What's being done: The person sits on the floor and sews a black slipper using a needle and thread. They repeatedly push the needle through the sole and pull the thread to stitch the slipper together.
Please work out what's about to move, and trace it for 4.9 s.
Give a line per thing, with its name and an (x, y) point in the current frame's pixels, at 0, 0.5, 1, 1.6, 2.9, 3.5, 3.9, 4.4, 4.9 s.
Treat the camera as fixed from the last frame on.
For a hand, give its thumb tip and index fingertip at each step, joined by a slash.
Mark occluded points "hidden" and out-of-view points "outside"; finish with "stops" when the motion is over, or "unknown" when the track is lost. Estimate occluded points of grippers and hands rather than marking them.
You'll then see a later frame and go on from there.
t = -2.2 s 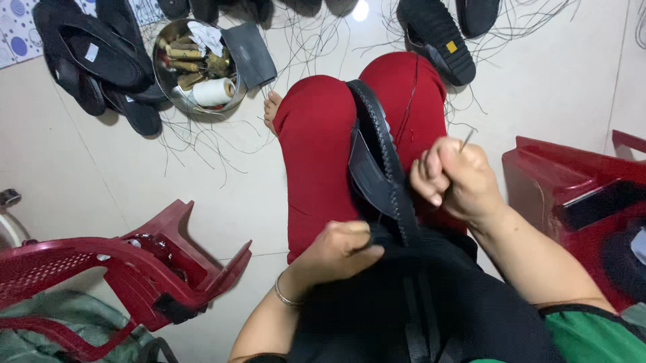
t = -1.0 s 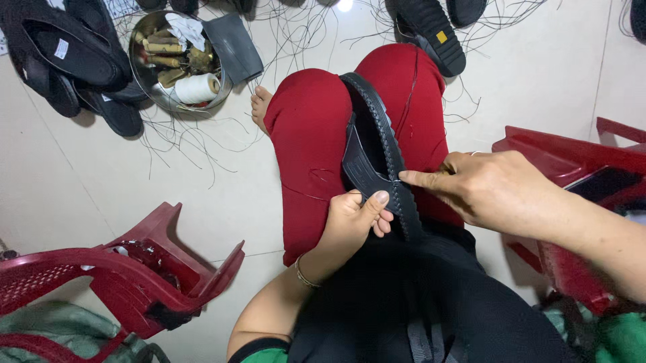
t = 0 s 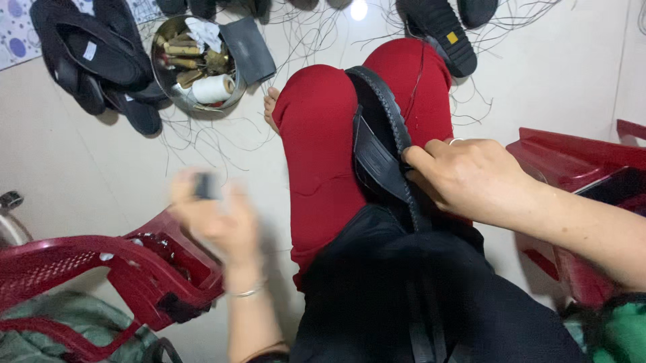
wooden-handled stitching awl: (429, 169) (430, 168) (433, 171) (436, 174) (480, 167) (488, 167) (479, 161) (436, 179) (445, 173)
black sewing thread: (313, 188) (362, 208) (427, 167) (373, 187) (357, 174) (422, 175) (423, 173) (403, 177) (423, 163)
left hand: (237, 183)/(215, 182) (359, 213)/(365, 202) (364, 193)/(347, 177) (375, 198)/(348, 164) (343, 180)/(318, 148) (368, 201)/(365, 185) (348, 193)/(349, 182) (355, 193)/(348, 201) (257, 166)/(270, 174)
right hand: (414, 178)/(423, 172) (419, 176)/(424, 170) (540, 161)/(473, 145) (440, 183)/(412, 168) (461, 180)/(448, 173) (457, 169)/(457, 176) (441, 171)/(441, 179) (438, 182)/(428, 170) unknown

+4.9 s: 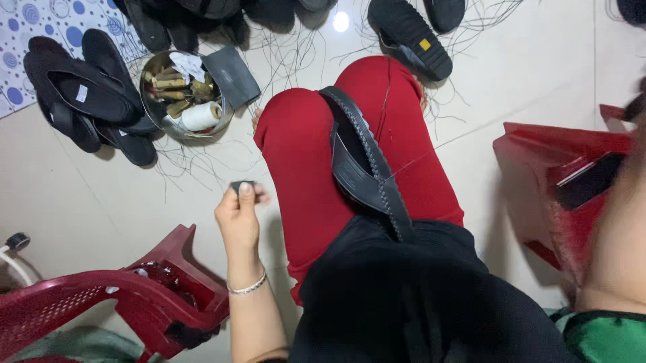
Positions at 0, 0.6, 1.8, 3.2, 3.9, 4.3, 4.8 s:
wooden-handled stitching awl: (422, 177) (429, 169) (519, 102) (407, 173) (402, 171) (405, 172) (467, 166)
black sewing thread: (406, 166) (315, 178) (265, 183) (299, 195) (282, 195) (360, 183) (402, 172)
left hand: (244, 188)/(258, 194) (185, 192)/(208, 192) (178, 184)/(184, 190) (368, 211)/(374, 216) (363, 198)/(349, 205) (356, 192)/(358, 186) (361, 190)/(360, 167)

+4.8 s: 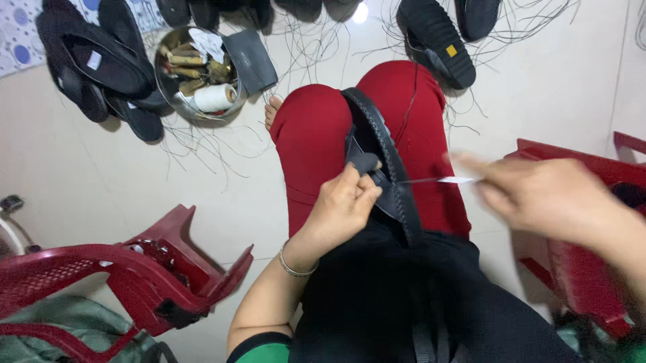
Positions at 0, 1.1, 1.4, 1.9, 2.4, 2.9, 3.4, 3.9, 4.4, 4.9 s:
black slipper: (384, 166) (380, 165) (385, 169) (374, 164) (367, 168) (364, 161) (354, 175) (358, 165) (362, 162) (359, 169)
wooden-handled stitching awl: (485, 182) (501, 189) (492, 205) (476, 202) (461, 200) (448, 197) (397, 202) (389, 202) (393, 199) (387, 192)
black sewing thread: (420, 180) (435, 187) (432, 195) (457, 213) (266, 201) (314, 186) (314, 186) (318, 184) (322, 183) (327, 181)
left hand: (376, 194)/(377, 170) (395, 186)/(406, 149) (370, 169)/(381, 167) (430, 239)/(408, 222) (141, 215)/(101, 218) (396, 222)/(365, 221) (360, 235)/(344, 236) (381, 233)/(346, 231) (379, 231)/(350, 227) (331, 200)/(310, 181)
right hand: (473, 196)/(446, 161) (511, 187)/(480, 193) (497, 210)/(472, 205) (623, 208)/(598, 206) (597, 156)/(620, 132) (436, 208)/(424, 180) (396, 213)/(376, 199) (389, 215)/(367, 202) (379, 205)/(368, 191) (375, 199)/(370, 171)

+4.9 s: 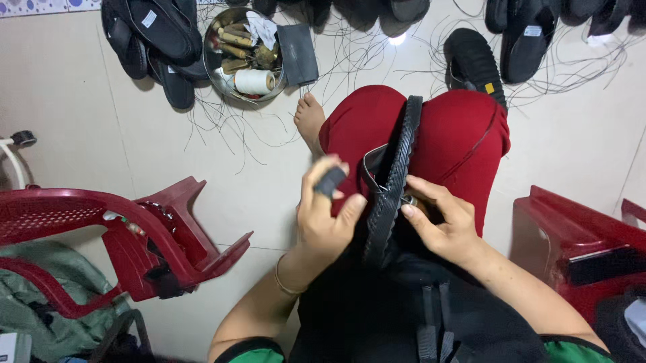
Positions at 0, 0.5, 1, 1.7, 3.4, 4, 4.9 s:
wooden-handled stitching awl: (420, 206) (413, 207) (413, 210) (459, 224) hidden (445, 202) outside
black sewing thread: (361, 184) (364, 199) (373, 187) (407, 201) (445, 206) (412, 189) (484, 213)
left hand: (367, 201)/(351, 179) (348, 225)/(354, 207) (372, 210)/(371, 197) (384, 215)/(364, 165) (380, 214)/(365, 162) (396, 212)/(373, 161) (375, 178)/(377, 177)
right hand: (406, 210)/(409, 183) (397, 207)/(395, 184) (403, 211)/(395, 185) (455, 239)/(439, 206) outside (437, 212)/(418, 219) outside

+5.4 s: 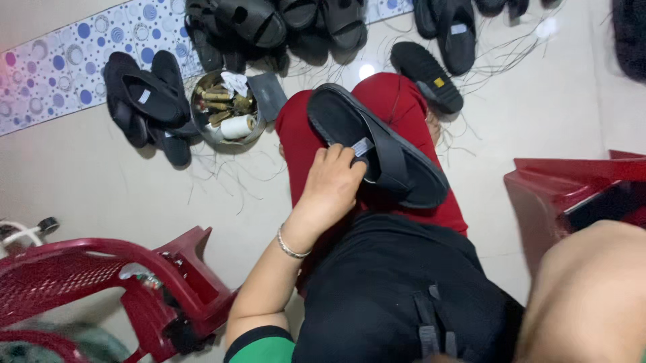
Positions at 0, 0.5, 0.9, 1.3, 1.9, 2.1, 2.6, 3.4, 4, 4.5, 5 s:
black slipper: (378, 147) (380, 155) (375, 150) (368, 156) (365, 150) (363, 149) (368, 155) (368, 153) (374, 148) stops
wooden-handled stitching awl: (562, 155) (512, 135) (470, 117) (418, 167) (406, 167) (394, 166) (403, 171) (413, 159) stops
black sewing thread: hidden hidden hidden hidden hidden hidden hidden hidden (372, 195) (319, 177) (369, 180)
left hand: (357, 183)/(359, 180) (393, 183)/(375, 179) (389, 180)/(373, 187) (374, 187)/(370, 186) (379, 183)/(371, 189) (377, 183)/(369, 192) (370, 182)/(370, 182) (371, 169)/(373, 171) (364, 160)/(362, 152) (244, 150)/(246, 148) (363, 174)/(365, 171)

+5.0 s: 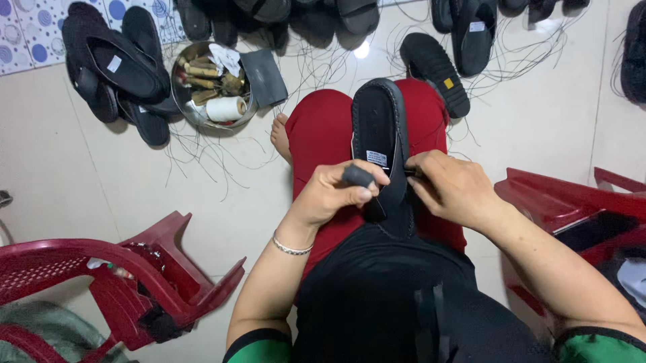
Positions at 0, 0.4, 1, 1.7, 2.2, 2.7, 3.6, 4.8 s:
wooden-handled stitching awl: (422, 174) (427, 179) (457, 184) (453, 188) outside (592, 150) (460, 174) (440, 192)
black sewing thread: (380, 202) (383, 170) (414, 182) (412, 179) (442, 171) (319, 170) (409, 191) (325, 168)
left hand: (376, 198)/(378, 193) (384, 185)/(382, 170) (397, 180)/(381, 168) (397, 184)/(380, 188) (271, 162)/(267, 152) (372, 188)/(359, 192) (258, 130)/(279, 148) (409, 225)/(389, 220)
right hand: (415, 188)/(412, 172) (422, 188)/(412, 176) (435, 184)/(428, 186) (439, 189)/(430, 178) (641, 127)/outside (403, 201)/(410, 165) (456, 163)/(451, 200) (447, 207)/(419, 189)

